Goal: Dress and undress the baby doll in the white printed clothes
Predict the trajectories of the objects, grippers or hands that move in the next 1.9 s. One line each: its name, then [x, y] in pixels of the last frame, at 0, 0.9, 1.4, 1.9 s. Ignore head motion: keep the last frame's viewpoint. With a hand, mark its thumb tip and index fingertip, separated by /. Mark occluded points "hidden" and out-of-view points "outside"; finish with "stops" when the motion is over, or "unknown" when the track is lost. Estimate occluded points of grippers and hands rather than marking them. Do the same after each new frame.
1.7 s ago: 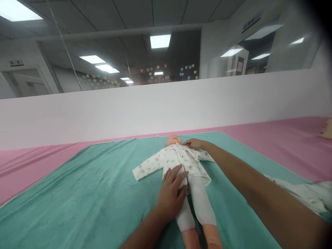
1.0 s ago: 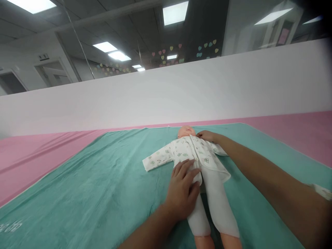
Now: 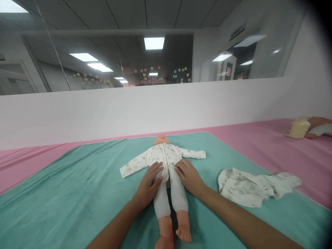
white printed baby pants: [254, 187] [254, 187] [249, 184] [221, 203]
left hand: [161, 177]/[165, 168] [151, 173]/[156, 168] [144, 177]/[148, 170] unknown
right hand: [178, 169]/[176, 170] [203, 177]/[197, 174] [252, 193]/[238, 189] unknown

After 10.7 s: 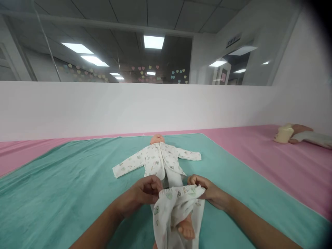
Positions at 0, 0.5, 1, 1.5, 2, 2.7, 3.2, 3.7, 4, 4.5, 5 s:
white printed baby pants: [175, 211] [172, 211] [171, 202] [165, 209] [166, 208] [156, 210] [155, 208] [157, 208] [161, 207] [157, 207] [159, 210]
left hand: [159, 201]/[161, 192] [160, 187]/[156, 183] [166, 186]/[163, 187] [154, 170]/[154, 174] [161, 179]/[159, 183] [157, 171]/[164, 177] [159, 173]/[164, 178] [160, 174]/[158, 181] [162, 191]/[165, 186] [154, 170]/[162, 174] [154, 176]/[157, 183]
right hand: [198, 199]/[197, 189] [163, 199]/[165, 194] [169, 170]/[170, 171] [164, 200]/[159, 194] [165, 181]/[159, 184] [163, 204]/[156, 193] [162, 194]/[160, 192] [159, 193]/[156, 189] [168, 183]/[161, 175] [161, 192]/[154, 189] unknown

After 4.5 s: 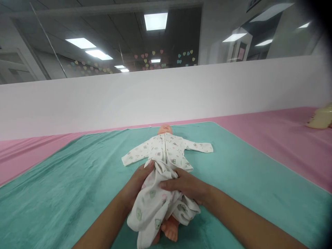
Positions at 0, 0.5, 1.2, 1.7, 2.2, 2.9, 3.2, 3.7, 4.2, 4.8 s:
baby doll: [167, 156] [167, 156] [167, 156] [167, 156] [167, 156] [167, 156] [167, 156] [167, 164] [168, 165] [164, 158]
white printed baby pants: [160, 199] [163, 203] [173, 195] [177, 199] [181, 200] [162, 200] [147, 226] [141, 232] [153, 221] [162, 207]
left hand: [156, 162]/[166, 166] [156, 168]/[161, 175] [172, 204]/[160, 160] [194, 231]/[164, 169] unknown

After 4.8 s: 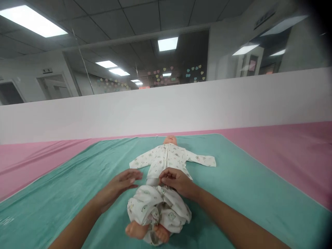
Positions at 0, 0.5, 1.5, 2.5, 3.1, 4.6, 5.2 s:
white printed baby pants: [158, 210] [156, 207] [157, 210] [159, 202] [162, 198] [175, 188] [174, 186]
white printed baby shirt: [168, 156] [163, 152] [162, 149] stops
left hand: [137, 181]/[143, 174] [148, 161]/[149, 164] [148, 185]/[148, 187] [151, 180]/[146, 180] [153, 168]/[155, 168] [158, 180]/[162, 173] [159, 169]/[159, 161]
right hand: [163, 178]/[160, 179] [168, 171]/[169, 161] [176, 173]/[174, 173] [170, 188]/[170, 181] [178, 175]/[174, 159] [181, 158]/[178, 160] unknown

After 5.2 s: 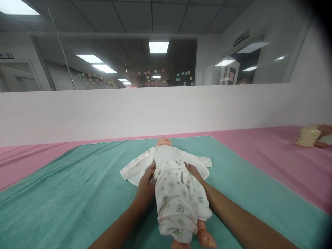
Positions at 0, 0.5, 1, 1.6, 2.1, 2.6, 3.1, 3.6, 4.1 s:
white printed baby pants: [179, 195] [177, 198] [175, 201] [175, 205] [176, 207] [173, 198] [170, 194] [171, 192] [169, 190]
left hand: [161, 177]/[160, 167] [152, 173]/[149, 175] [156, 174]/[155, 175] [155, 177]/[157, 178] [164, 177]/[163, 177] [158, 161]/[158, 163] [159, 155]/[156, 155] [159, 155]/[158, 149] [154, 154]/[154, 153]

